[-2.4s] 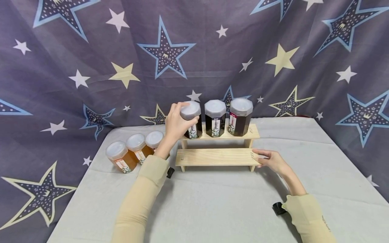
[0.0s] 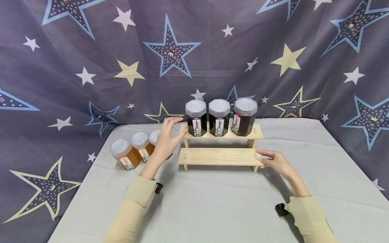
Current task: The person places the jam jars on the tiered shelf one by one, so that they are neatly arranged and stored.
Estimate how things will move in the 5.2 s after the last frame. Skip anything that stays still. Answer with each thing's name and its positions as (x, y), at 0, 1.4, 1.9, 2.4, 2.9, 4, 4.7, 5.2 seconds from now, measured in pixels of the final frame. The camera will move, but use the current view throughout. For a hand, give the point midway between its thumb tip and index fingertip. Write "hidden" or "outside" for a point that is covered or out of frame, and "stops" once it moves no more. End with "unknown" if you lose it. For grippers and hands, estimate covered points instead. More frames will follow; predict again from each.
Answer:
left hand: (179, 124) (149, 140) (136, 144) (128, 146) (123, 147) (121, 146) stops

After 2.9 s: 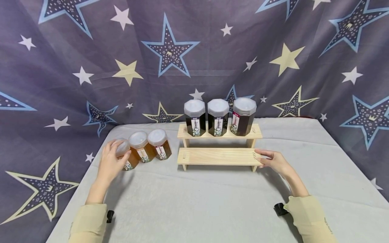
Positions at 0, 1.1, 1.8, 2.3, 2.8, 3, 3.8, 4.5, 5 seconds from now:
orange jam jar with white lid: (125, 155) (125, 154) (125, 155) (125, 157) (127, 162) (129, 163) (146, 162) (169, 154) (184, 152)
left hand: (121, 147) (119, 147) (118, 147) (118, 149) (120, 152) (123, 154) (140, 154) (166, 146) (181, 144)

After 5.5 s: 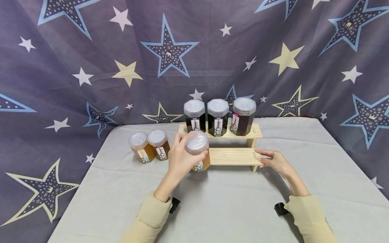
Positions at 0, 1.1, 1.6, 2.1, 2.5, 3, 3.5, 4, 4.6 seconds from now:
orange jam jar with white lid: (198, 151) (229, 149) (237, 147) (242, 147) (244, 146) stops
left hand: (197, 143) (228, 140) (236, 139) (240, 138) (242, 138) (245, 137) (246, 137) (243, 139) (234, 141)

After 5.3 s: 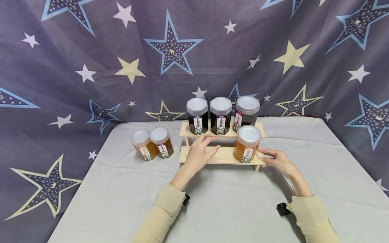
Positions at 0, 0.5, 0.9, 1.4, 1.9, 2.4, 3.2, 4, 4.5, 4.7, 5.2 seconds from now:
left hand: (213, 143) (194, 141) (179, 140) (156, 140) (141, 137) (137, 137) (138, 139) (139, 138) (139, 138) (138, 139) (136, 141)

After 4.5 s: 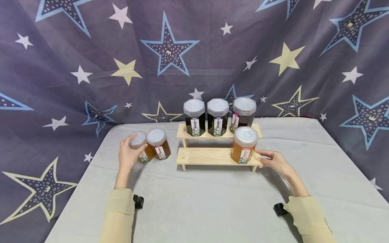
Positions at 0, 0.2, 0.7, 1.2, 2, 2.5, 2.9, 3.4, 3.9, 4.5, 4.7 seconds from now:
golden yellow jam jar with white lid: (142, 147) (141, 148) (140, 153) (140, 153) (153, 149) (174, 147) (191, 145) (207, 145) (216, 146) (222, 146) (223, 146)
left hand: (136, 140) (135, 140) (133, 143) (133, 143) (149, 140) (171, 138) (188, 136) (204, 137) (214, 138) (221, 139) (221, 139)

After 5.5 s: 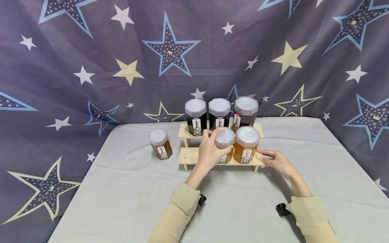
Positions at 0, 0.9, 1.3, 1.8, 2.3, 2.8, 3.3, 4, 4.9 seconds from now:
left hand: (223, 138) (217, 140) (208, 142) (190, 142) (175, 142) (161, 140) (155, 137) stops

